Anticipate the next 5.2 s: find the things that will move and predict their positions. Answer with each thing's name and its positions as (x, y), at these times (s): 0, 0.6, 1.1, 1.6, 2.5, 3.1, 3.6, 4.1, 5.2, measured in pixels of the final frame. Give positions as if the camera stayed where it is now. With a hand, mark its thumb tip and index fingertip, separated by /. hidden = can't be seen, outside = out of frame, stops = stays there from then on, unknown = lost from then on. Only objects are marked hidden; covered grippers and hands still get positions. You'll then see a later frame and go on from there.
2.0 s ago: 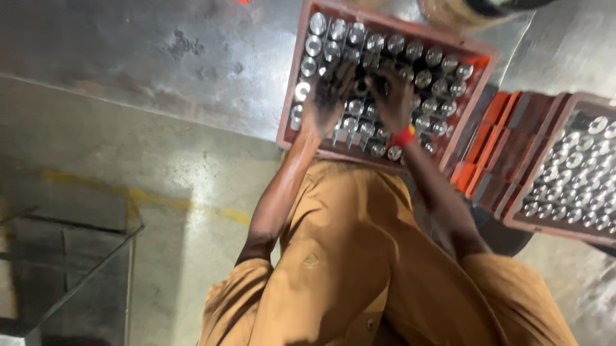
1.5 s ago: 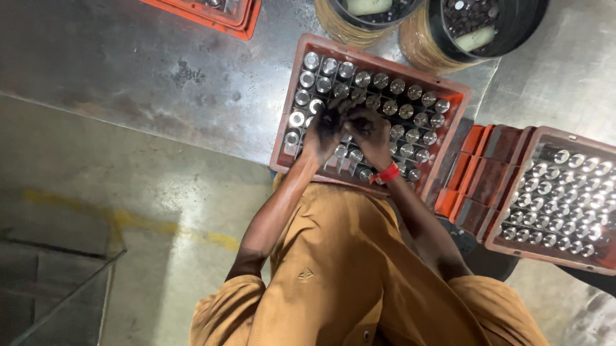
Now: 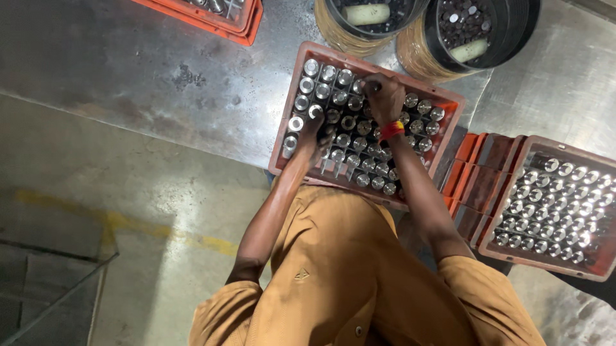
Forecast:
handful of small dark discs: (324, 135) (328, 152) (335, 156) (330, 155) (327, 149) (332, 139) (337, 134) hidden hidden
left hand: (323, 117)/(330, 122) (328, 133)/(337, 141) (340, 142)/(345, 138) (321, 138)/(330, 140) (326, 131)/(330, 130) (334, 126)/(342, 121) (342, 118)/(350, 110) (314, 101)/(344, 97) (303, 108)/(332, 97)
right hand: (361, 78)/(363, 75) (362, 157)/(363, 152) (355, 155)/(357, 145) (362, 142)/(362, 138) (362, 122)/(365, 120) (371, 117)/(376, 108) (364, 108)/(365, 101) (373, 79)/(379, 78) (387, 79)/(391, 81)

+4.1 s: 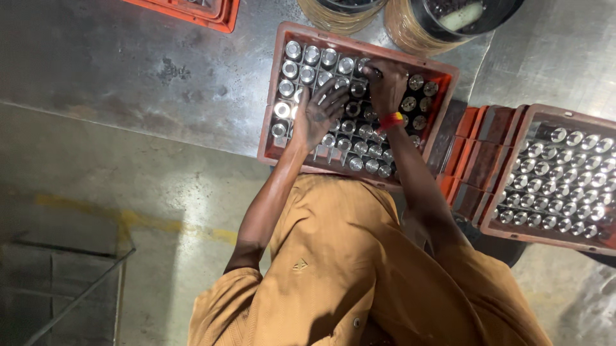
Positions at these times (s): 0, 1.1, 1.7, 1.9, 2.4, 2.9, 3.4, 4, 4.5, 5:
handful of small dark discs: hidden hidden hidden hidden (443, 4) (419, 64) (354, 130) (328, 127) (330, 128) (334, 128)
left hand: (302, 86)/(335, 79) (293, 94)/(322, 80) (275, 106)/(307, 92) (274, 108)/(306, 94) (278, 106)/(311, 97) (318, 98)/(341, 92) (347, 107)/(365, 108) (323, 107)/(337, 103) (325, 110)/(339, 108) (330, 111)/(344, 108)
right hand: (362, 57)/(368, 56) (377, 57)/(382, 58) outside (388, 12)/outside outside (431, 33)/(422, 40) (358, 121)/(359, 114) (382, 104)/(378, 96) (370, 90)/(376, 84) (365, 78)/(371, 80)

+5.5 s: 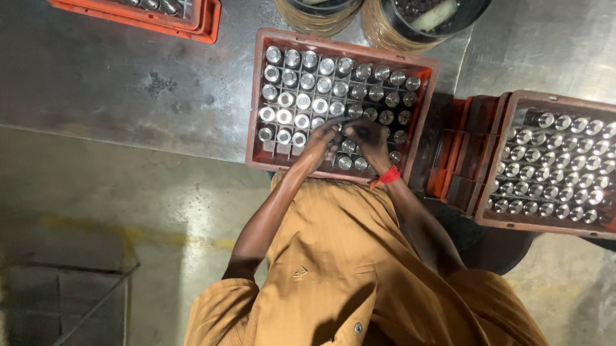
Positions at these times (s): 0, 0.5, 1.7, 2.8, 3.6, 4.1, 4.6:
handful of small dark discs: (333, 141) (325, 136) (321, 147) (326, 150) (327, 154) (338, 152) (334, 152)
left hand: (336, 129)/(343, 119) (321, 118)/(330, 118) (315, 130)/(322, 133) (326, 134)/(336, 133) (329, 139)/(338, 142) (337, 137)/(346, 143) (337, 138)/(346, 138)
right hand: (347, 129)/(348, 125) (368, 111)/(372, 106) (349, 123)/(355, 119) (351, 137)/(355, 134) (342, 158)/(347, 154) (359, 158)/(363, 153) (359, 157)/(365, 158)

